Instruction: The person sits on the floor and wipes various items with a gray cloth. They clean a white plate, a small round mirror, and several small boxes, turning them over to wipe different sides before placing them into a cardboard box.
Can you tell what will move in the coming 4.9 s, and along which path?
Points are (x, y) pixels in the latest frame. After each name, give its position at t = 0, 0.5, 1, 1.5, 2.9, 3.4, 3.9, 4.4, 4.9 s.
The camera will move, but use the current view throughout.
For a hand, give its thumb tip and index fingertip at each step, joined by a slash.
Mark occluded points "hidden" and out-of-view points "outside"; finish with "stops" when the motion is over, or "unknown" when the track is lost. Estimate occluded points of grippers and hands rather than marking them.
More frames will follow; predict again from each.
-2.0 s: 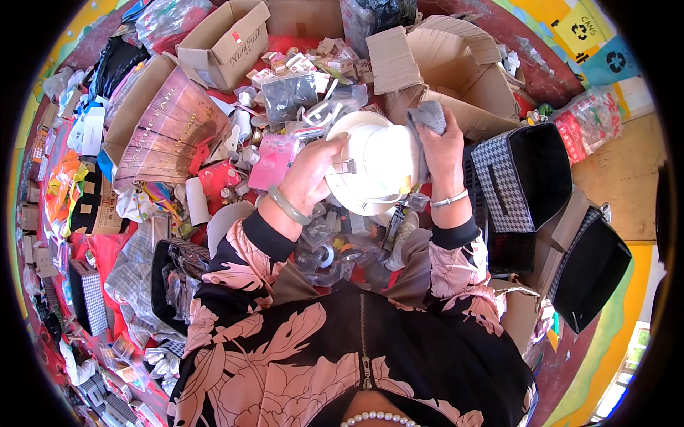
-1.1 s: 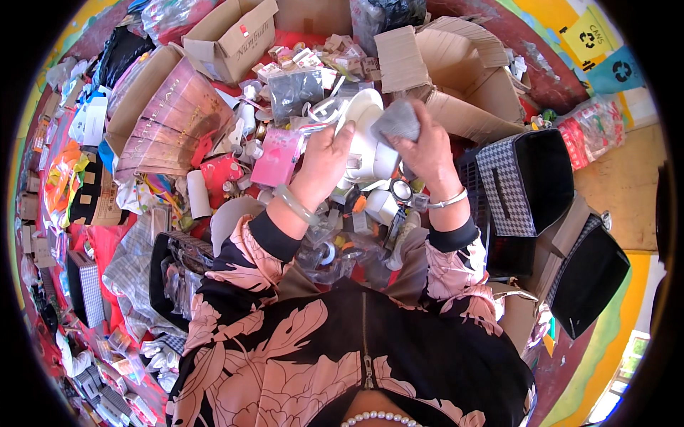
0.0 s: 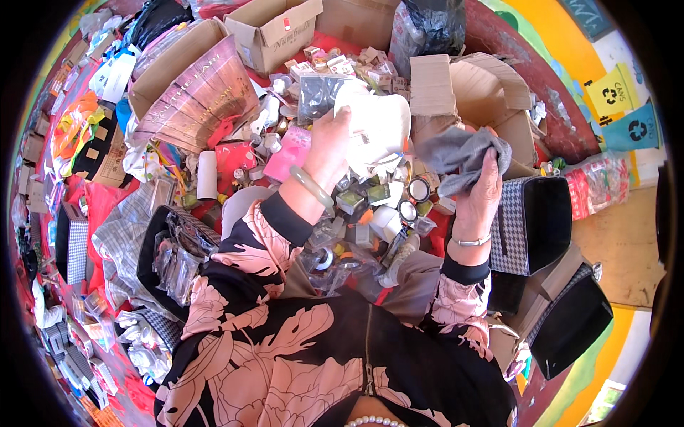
white round plate-like light fixture: (373, 128) (382, 137) (383, 161) (375, 132) (398, 131) (419, 135) (419, 150) (399, 133) (406, 128)
gray cloth: (462, 155) (408, 161) (425, 148) (381, 163) (399, 176) (413, 161) (461, 156) (433, 155) (434, 153)
left hand: (347, 107)/(359, 109) (372, 131)/(379, 136) (374, 137)/(382, 141) (363, 130)/(375, 128) (384, 129)/(396, 134) (407, 161)/(417, 150) (397, 152)/(402, 147) (387, 142)/(394, 141) (389, 139)/(393, 135)
right hand: (491, 151)/(485, 133) (391, 172)/(414, 119) (418, 138)/(426, 130) (376, 172)/(390, 127) (403, 186)/(400, 157) (429, 164)/(425, 140) (459, 149)/(463, 134) (420, 176)/(410, 159) (404, 195)/(395, 180)

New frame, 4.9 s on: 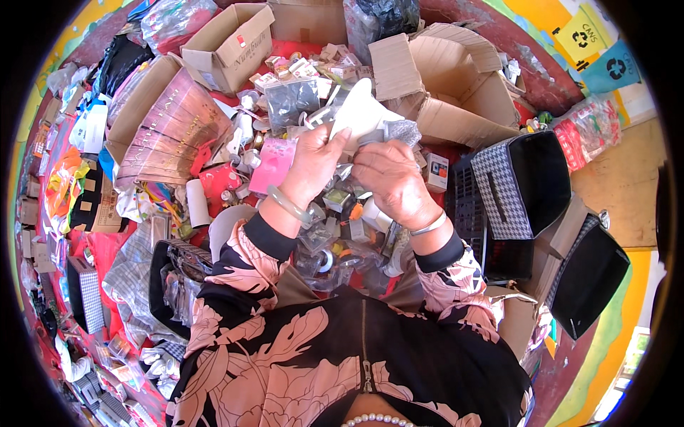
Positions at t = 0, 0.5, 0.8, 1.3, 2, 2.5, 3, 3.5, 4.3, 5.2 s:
white round plate-like light fixture: (363, 117) (370, 134) (364, 127) (349, 125) (337, 95) (377, 98) (344, 104) (341, 119) (367, 133) (340, 131)
gray cloth: (393, 136) (424, 144) (420, 141) (384, 129) (407, 168) (408, 154) (365, 181) (473, 136) (361, 145) (372, 183)
left hand: (348, 132)/(353, 127) (340, 137)/(349, 129) (331, 124)/(341, 120) (320, 121)/(331, 115) (286, 106)/(303, 88) (307, 104)/(315, 100) (300, 96)/(331, 85) (305, 105)/(331, 93) (327, 115)/(350, 101) (300, 111)/(318, 100)
right hand: (372, 184)/(359, 173) (427, 128)/(425, 114) (424, 129)/(424, 114) (383, 152)/(373, 131) (424, 136)/(400, 118) (417, 145)/(420, 130) (377, 187)/(364, 155) (504, 124)/(487, 107) (365, 156)/(371, 119) (389, 181)/(369, 172)

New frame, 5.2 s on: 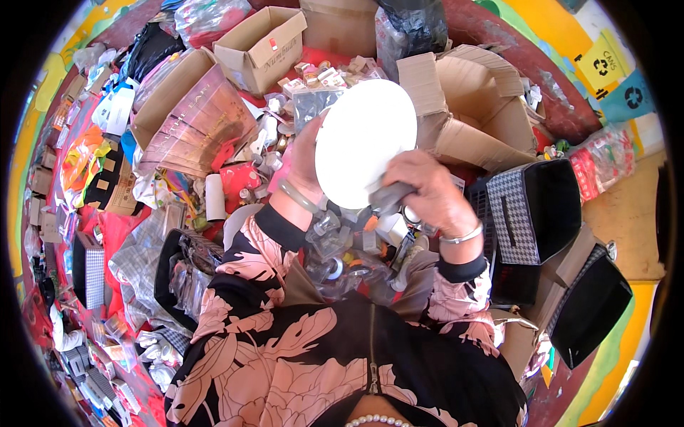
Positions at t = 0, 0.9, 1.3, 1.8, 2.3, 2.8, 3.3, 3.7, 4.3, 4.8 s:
white round plate-like light fixture: (366, 143) (351, 126) (362, 140) (368, 171) (376, 244) (412, 262) (453, 278) (484, 301) (486, 426) (476, 423)
gray cloth: (391, 195) (357, 182) (333, 272) (432, 318) (412, 343) (416, 353) (438, 336) (453, 350) outside outside
left hand: (330, 119)/(348, 111) (319, 123)/(337, 114) (329, 120)/(353, 107) (342, 169)/(365, 155) (338, 233)/(375, 225) (356, 250)/(387, 236) (310, 238)/(321, 240) (320, 240)/(325, 235) (341, 244)/(344, 243) (341, 243)/(345, 243)
right hand: (407, 195)/(389, 184) (364, 198)/(362, 172) (351, 263)/(334, 240) (477, 309)/(454, 289) (410, 329)/(410, 317) (437, 311)/(441, 306) (466, 314)/(462, 306) (483, 337)/(483, 330) outside outside

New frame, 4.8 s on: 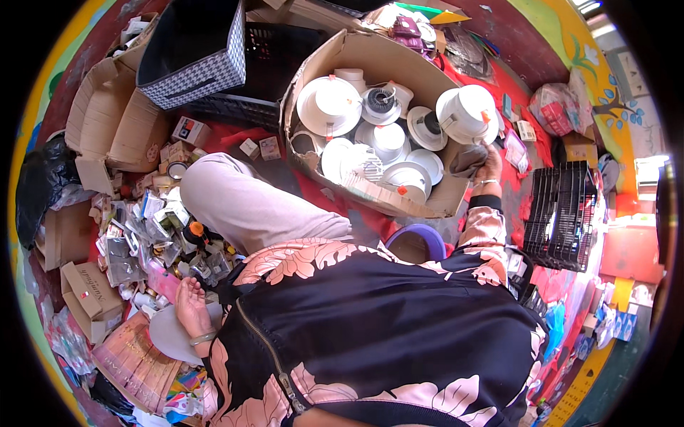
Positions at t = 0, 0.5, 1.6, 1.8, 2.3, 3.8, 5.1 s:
white round plate-like light fixture: (467, 114) (425, 143) (424, 152) (426, 150) (428, 153) hidden hidden
gray cloth: (467, 160) (419, 176) hidden hidden hidden (221, 224) (187, 190)
left hand: (181, 284)/(186, 277) (181, 286)/(186, 279) (182, 289)/(187, 283) (182, 289)/(186, 281) (177, 302)/(179, 296) outside outside/(169, 423)
right hand: (483, 140)/(478, 137) (437, 169)/(432, 168) (433, 158)/(438, 145) (424, 162)/(417, 149) (417, 142)/(414, 119) (202, 239)/(203, 237) (156, 174)/(153, 177)

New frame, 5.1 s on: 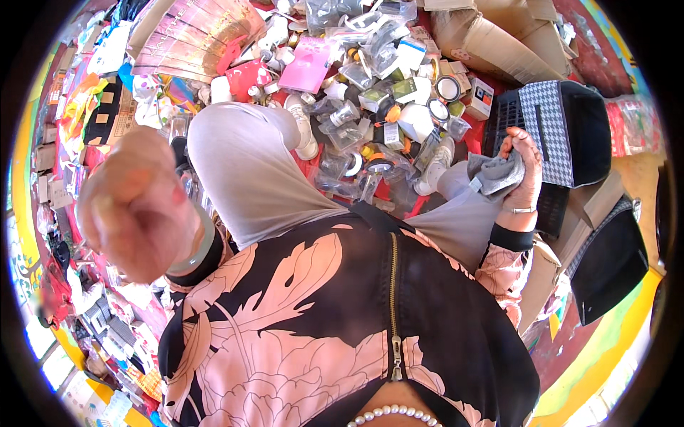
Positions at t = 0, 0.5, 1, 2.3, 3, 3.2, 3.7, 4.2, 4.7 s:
gray cloth: (495, 173) (495, 163) (473, 143) (472, 137) (471, 135) (462, 130) (457, 127) (452, 125) (443, 122)
flat pink box: (307, 64) (307, 64) (307, 64) (307, 64) (307, 64) (309, 59) (305, 56) (295, 49) (258, 56)
left hand: (123, 210)/(162, 178) (315, 71)/(317, 72) (361, 163)/(364, 156) (333, 110)/(335, 99) (322, 82)/(311, 67) (326, 80)/(314, 64) (314, 77)/(306, 62) (284, 62)/(275, 61) (255, 71)/(247, 77)
right hand: (518, 141)/(511, 130) (512, 127)/(504, 115) (481, 107)/(471, 102) (481, 103)/(471, 95) (483, 107)/(473, 99) (474, 103)/(463, 95) (467, 97)/(454, 91) (458, 91)/(447, 84) (447, 86)/(436, 82)

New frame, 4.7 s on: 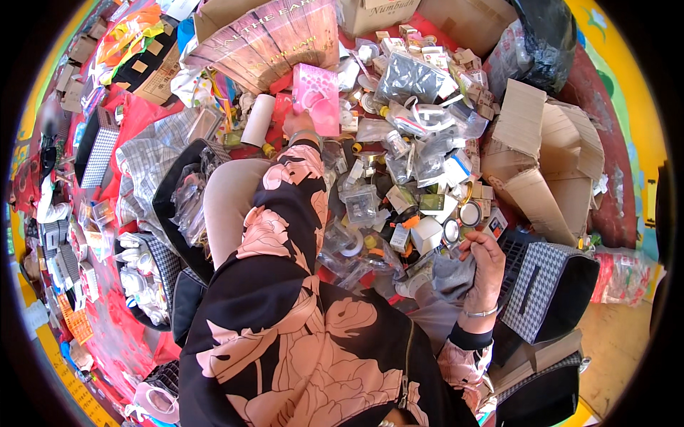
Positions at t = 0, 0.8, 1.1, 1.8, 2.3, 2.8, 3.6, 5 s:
gray cloth: (452, 275) (435, 294) (450, 301) (468, 314) (467, 317) (466, 318) (471, 318) (469, 330)
flat pink box: (316, 99) (304, 123) stops
small white box with blue stripe: (456, 168) (456, 168) (456, 168) (451, 156) (422, 178) (428, 189) (513, 200) (513, 200)
left hand: (306, 111)/(295, 112) (405, 136)/(402, 120) (464, 182)/(470, 160) (441, 156)/(453, 142) (404, 169)/(419, 159) (398, 178)/(409, 175) (427, 220)/(437, 212) (438, 243)/(448, 226)
right hand: (473, 245)/(467, 237) (451, 270)/(442, 261) (458, 284)/(452, 274) (478, 297)/(473, 288) (476, 299)/(471, 289) (475, 300)/(471, 288) (478, 304)/(475, 293) (471, 315)/(467, 304)

